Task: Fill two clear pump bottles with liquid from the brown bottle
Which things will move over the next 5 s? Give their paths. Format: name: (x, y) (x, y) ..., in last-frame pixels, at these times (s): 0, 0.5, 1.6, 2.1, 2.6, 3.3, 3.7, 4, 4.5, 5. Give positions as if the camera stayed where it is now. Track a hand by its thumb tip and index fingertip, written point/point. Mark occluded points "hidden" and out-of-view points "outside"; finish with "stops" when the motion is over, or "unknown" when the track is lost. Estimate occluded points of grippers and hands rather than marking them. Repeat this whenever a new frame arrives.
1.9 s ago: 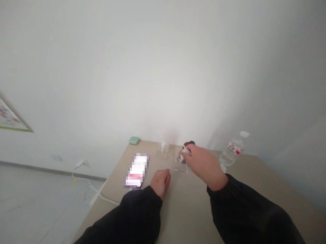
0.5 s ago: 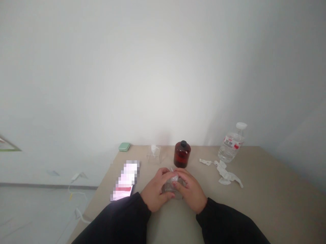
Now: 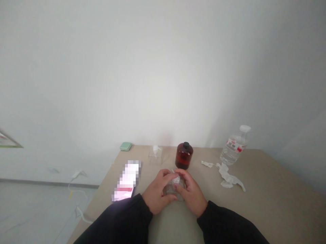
clear square bottle: (173, 188) (173, 190) (172, 195) stops
white pump head: (176, 180) (175, 181) (171, 181) (171, 181) (170, 183) stops
left hand: (177, 199)/(178, 176) (176, 199)/(177, 176) (165, 182)/(168, 180) (161, 187)/(164, 187) (164, 184)/(166, 185) (159, 186)/(165, 190) (174, 205)/(167, 170) (176, 205)/(174, 176) (177, 205)/(174, 180) (177, 206)/(171, 180)
right hand: (174, 183)/(174, 171) (174, 185)/(175, 171) (175, 184)/(173, 174) (175, 185)/(173, 173) (174, 186)/(173, 173) (175, 186)/(173, 173) (170, 192)/(170, 175) (175, 186)/(171, 176) (175, 185)/(172, 176) (178, 182)/(172, 175)

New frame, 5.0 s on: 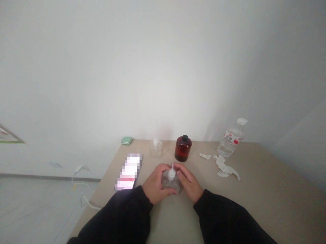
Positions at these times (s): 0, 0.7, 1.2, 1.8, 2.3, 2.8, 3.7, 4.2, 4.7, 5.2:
white pump head: (172, 174) (172, 176) (172, 175) (173, 175) (173, 176) (173, 175) (173, 175) (177, 172) (180, 173) (182, 177)
left hand: (176, 193)/(170, 170) (177, 193)/(176, 168) (177, 194)/(176, 169) (177, 193)/(176, 168) (178, 194)/(176, 168) (178, 193)/(177, 168) (177, 194)/(176, 168) (176, 194)/(166, 159) stops
right hand: (177, 171)/(171, 166) (176, 173)/(171, 168) (174, 176)/(171, 167) (173, 177)/(170, 168) (176, 173)/(170, 169) (171, 178)/(170, 168) (171, 180)/(169, 170) (175, 176)/(175, 167) (178, 177)/(176, 167) (180, 181)/(177, 170)

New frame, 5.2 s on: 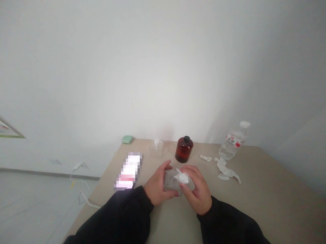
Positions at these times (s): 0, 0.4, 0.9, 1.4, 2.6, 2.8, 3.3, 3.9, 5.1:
white pump head: (183, 178) (185, 179) (198, 175) (225, 157) (206, 162) (206, 161) (204, 162) hidden (207, 164)
left hand: (177, 196)/(169, 161) (176, 196)/(169, 162) (176, 196)/(169, 162) (175, 195)/(170, 163) (175, 194)/(172, 165) (175, 195)/(172, 165) (175, 195)/(172, 165) (174, 195)/(173, 166) (171, 189)/(170, 165)
right hand: (182, 182)/(179, 171) (183, 183)/(180, 172) (195, 178)/(193, 167) (220, 158)/(226, 152) (205, 163)/(206, 165) (205, 163)/(207, 165) (202, 162)/(204, 164) (194, 161)/(197, 151) (184, 154)/(194, 140)

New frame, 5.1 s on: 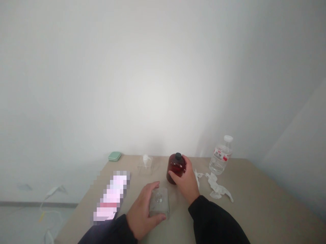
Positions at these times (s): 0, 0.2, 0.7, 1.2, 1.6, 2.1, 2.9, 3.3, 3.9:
clear square bottle: (159, 203) (158, 200) (156, 188) (160, 174) (159, 178) stops
brown bottle: (176, 169) (183, 174) (185, 199) (176, 206) (173, 208) (168, 209) (167, 207) stops
black screw cap: (178, 156) (187, 159) (189, 183) (178, 190) (174, 192) (170, 193) stops
left hand: (159, 215)/(158, 184) (156, 212)/(156, 182) (152, 197)/(151, 172) (157, 184)/(156, 162) (161, 187)/(156, 167) outside/(163, 188) (170, 230)/(166, 185) (171, 232)/(167, 185) (171, 233)/(167, 186)
right hand: (172, 170)/(182, 155) (179, 176)/(189, 158) (184, 205)/(192, 179) (178, 217)/(181, 184) (173, 223)/(175, 187) (170, 211)/(172, 186) (171, 197)/(165, 188) (173, 196)/(170, 184) (176, 194)/(170, 184)

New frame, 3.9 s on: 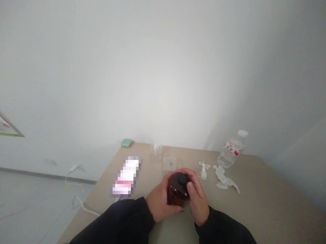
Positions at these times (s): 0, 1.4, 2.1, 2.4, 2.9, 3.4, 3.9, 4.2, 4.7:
black screw cap: (182, 179) (182, 179) (182, 179) (182, 178) (182, 178) (183, 178) (182, 179) (195, 172) (205, 178)
right hand: (187, 179)/(181, 171) (188, 179)/(180, 171) (188, 177)/(180, 172) (188, 178)/(180, 172) (186, 182)/(180, 172) (187, 179)/(180, 172) (182, 183)/(179, 173) (196, 174)/(191, 166) (202, 177)/(207, 183)

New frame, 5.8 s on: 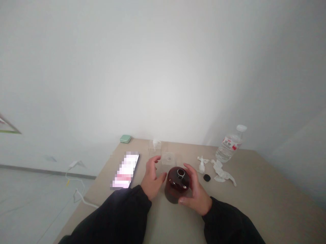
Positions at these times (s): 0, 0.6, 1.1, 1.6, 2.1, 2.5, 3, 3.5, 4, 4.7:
clear square bottle: (169, 160) (168, 166) (167, 180) (169, 191) (167, 193) stops
brown bottle: (177, 185) (182, 185) (196, 188) (196, 192) (193, 192) (192, 191) stops
left hand: (164, 172)/(160, 158) (171, 170)/(161, 152) (169, 188)/(164, 160) (170, 202)/(170, 173) (169, 205)/(169, 178) stops
right hand: (179, 201)/(183, 164) (183, 189)/(188, 165) (193, 187)/(200, 165) (197, 200)/(190, 177) (196, 200)/(185, 181) (196, 199)/(184, 181) stops

